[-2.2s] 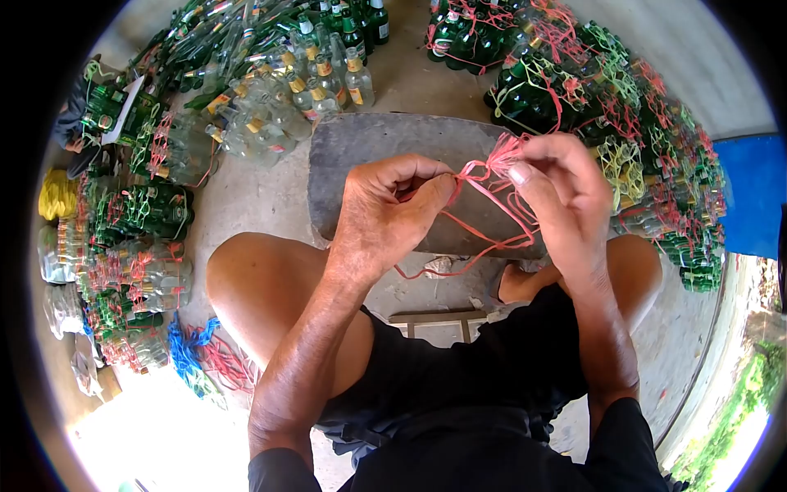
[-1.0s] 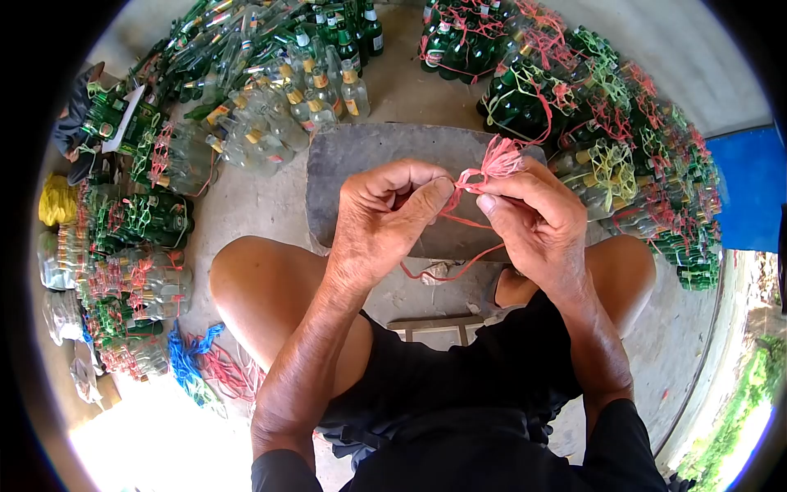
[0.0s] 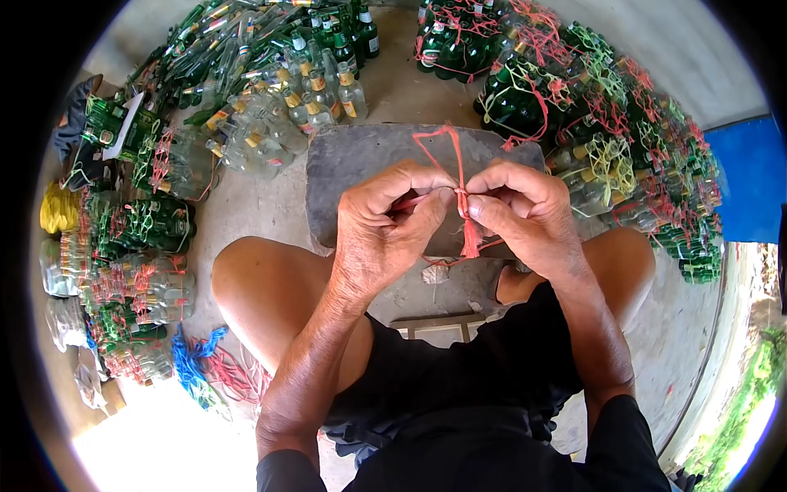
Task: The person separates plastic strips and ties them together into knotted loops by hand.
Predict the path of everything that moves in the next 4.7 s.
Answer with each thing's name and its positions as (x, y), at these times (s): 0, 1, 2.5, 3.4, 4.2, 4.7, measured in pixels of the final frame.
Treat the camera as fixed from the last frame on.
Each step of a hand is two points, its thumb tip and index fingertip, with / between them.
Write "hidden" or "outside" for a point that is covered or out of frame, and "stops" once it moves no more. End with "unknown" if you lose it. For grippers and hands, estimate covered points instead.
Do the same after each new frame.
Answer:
red knotted plastic strip: (462, 197) (462, 189) (442, 202) (445, 205) (444, 201) (449, 208)
left hand: (439, 195)/(447, 185) (441, 198)/(442, 192) (434, 210)/(440, 205) (441, 219)/(448, 217) (448, 219)/(445, 219) (450, 223)/(451, 224)
right hand: (469, 200)/(464, 197) (479, 198)/(479, 191) (459, 211)/(461, 206) (459, 221)/(467, 219) (461, 227)/(466, 220) (465, 228)/(470, 224)

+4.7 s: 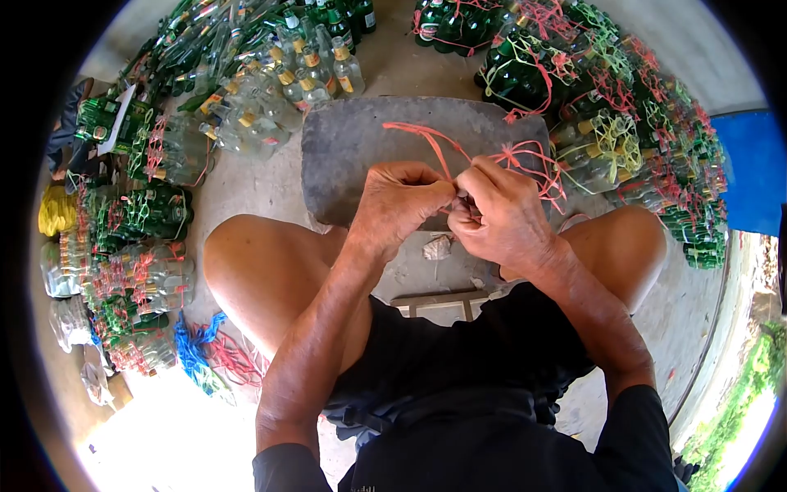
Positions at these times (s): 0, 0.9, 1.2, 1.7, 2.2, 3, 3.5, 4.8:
red knotted plastic strip: (449, 178) (452, 185) (452, 188) (447, 187) (465, 197) (454, 190) (449, 199) (462, 188)
right hand: (466, 200)/(472, 194) (466, 206)/(474, 201) (468, 210)/(476, 203) (462, 210)/(471, 205) (477, 200)/(484, 193) (468, 205)/(475, 203) (459, 203)/(465, 199) (479, 190)/(479, 184)

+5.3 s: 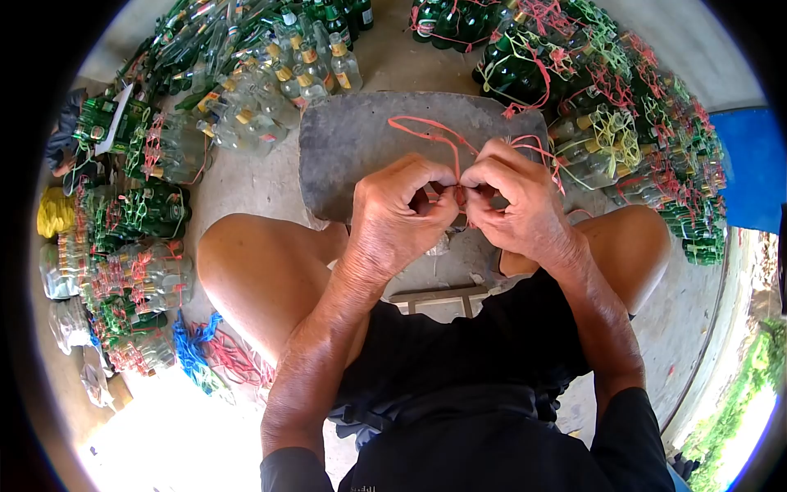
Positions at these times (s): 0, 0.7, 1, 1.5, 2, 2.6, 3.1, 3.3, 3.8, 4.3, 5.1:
left hand: (444, 192)/(448, 182) (437, 192)/(440, 181) (441, 189)/(442, 180) (449, 195)/(446, 186) (446, 199)/(443, 190) (446, 203)/(443, 199) (446, 200)/(445, 196) (447, 200)/(445, 198) (449, 202)/(447, 196) (441, 199)/(442, 192) (444, 190)/(442, 175)
right hand: (480, 191)/(480, 185) (472, 189)/(478, 184) (466, 191)/(464, 187) (466, 195)/(460, 191) (469, 196)/(458, 193) (462, 202)/(458, 197) (460, 198)/(453, 199) (467, 193)/(457, 194) (465, 201)/(458, 200) (466, 197)/(461, 193) (466, 181)/(459, 186)

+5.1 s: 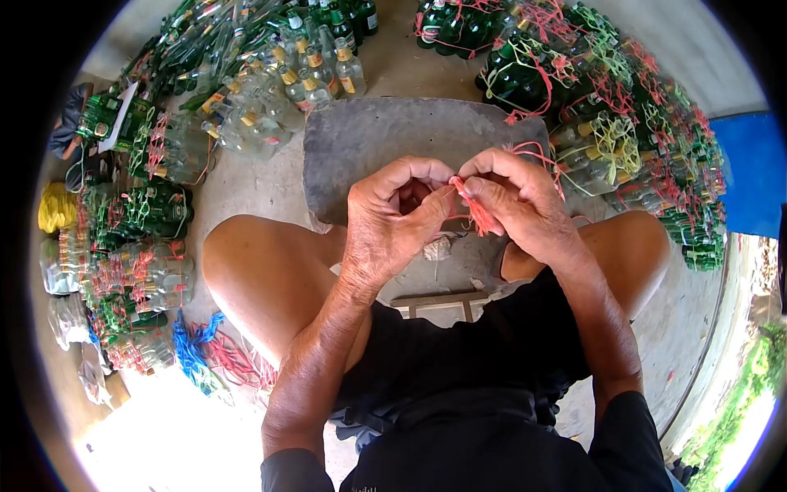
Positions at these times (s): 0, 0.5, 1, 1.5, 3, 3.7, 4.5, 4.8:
red knotted plastic strip: (462, 191) (460, 188) (460, 180) (459, 181) (462, 193) (456, 187) (453, 194) (450, 204)
left hand: (449, 195)/(446, 180) (443, 187)/(444, 175) (446, 188)/(443, 169) (444, 188)/(444, 178) (447, 195)/(450, 183) (450, 191)/(445, 189) (442, 199)/(445, 195) (437, 199)/(441, 199)
right hand: (470, 186)/(463, 191) (467, 185)/(474, 178) (476, 171)/(474, 187) (473, 184)/(471, 189) (474, 192)/(479, 187) (472, 196)/(478, 192) (468, 205)/(471, 203) (461, 205)/(467, 200)

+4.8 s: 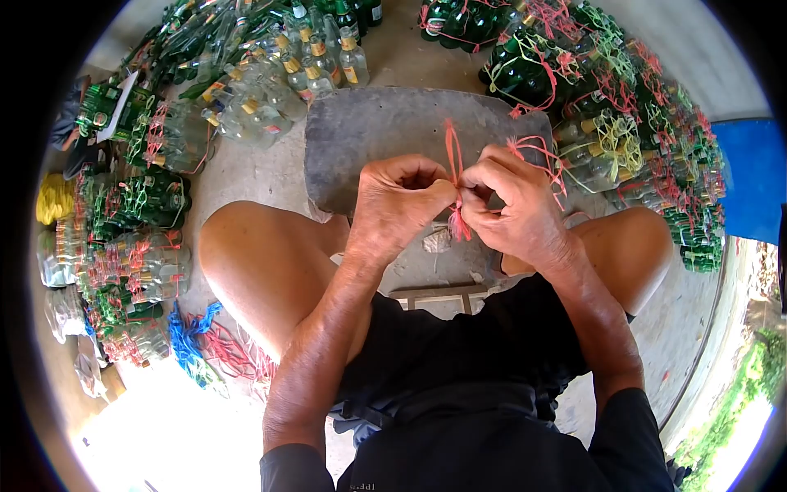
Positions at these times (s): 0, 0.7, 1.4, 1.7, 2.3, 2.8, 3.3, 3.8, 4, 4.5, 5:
red knotted plastic strip: (457, 192) (461, 192) (456, 185) (458, 186) (459, 172) (455, 164) (456, 164) (466, 160) (466, 154) (457, 165) (465, 168)
left hand: (445, 186)/(448, 186) (449, 185)/(454, 184) (446, 186)/(451, 184) (441, 179)/(446, 176) (431, 167)/(435, 168) (418, 159)/(423, 161) (422, 157)/(427, 157) (427, 164)/(431, 163) (429, 159)/(434, 163) (414, 156)/(417, 159) (425, 156)/(430, 155)
right hand: (469, 193)/(476, 188) (477, 191)/(474, 185) (473, 193)/(476, 185) (475, 186)/(479, 181) (488, 169)/(489, 170) (502, 156)/(497, 155) (495, 158)/(489, 146) (506, 146)/(496, 149) (523, 139)/(514, 142) (522, 145)/(518, 150) (535, 129)/(529, 136)

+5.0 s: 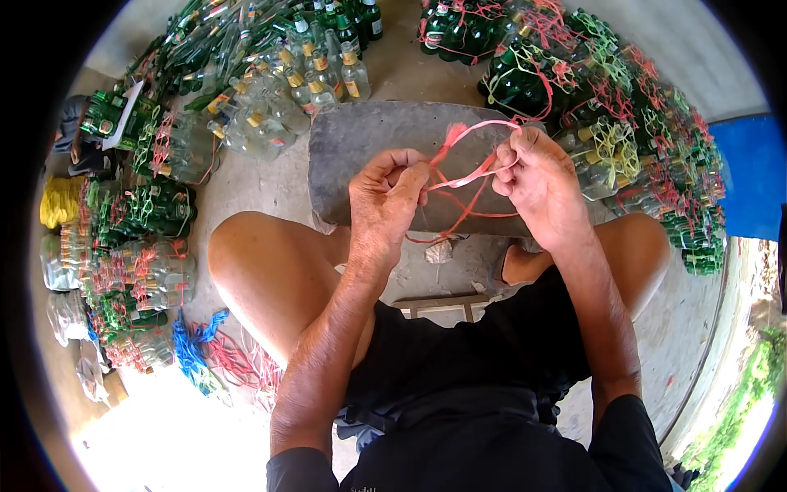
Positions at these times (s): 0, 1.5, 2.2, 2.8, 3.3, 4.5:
red knotted plastic strip: (460, 180) (518, 196) (537, 234) (543, 259) (558, 211) (637, 242)
left hand: (423, 168)/(428, 167) (453, 176)/(478, 195) (402, 148)/(440, 156) (483, 178)/(508, 191) (551, 245)/(553, 256) (555, 246)/(552, 224)
right hand: (525, 140)/(520, 147) (620, 159)/(595, 155) (691, 194)/(672, 182) (656, 201)/(636, 198) (624, 207)/(603, 209) (681, 281)/(664, 280)

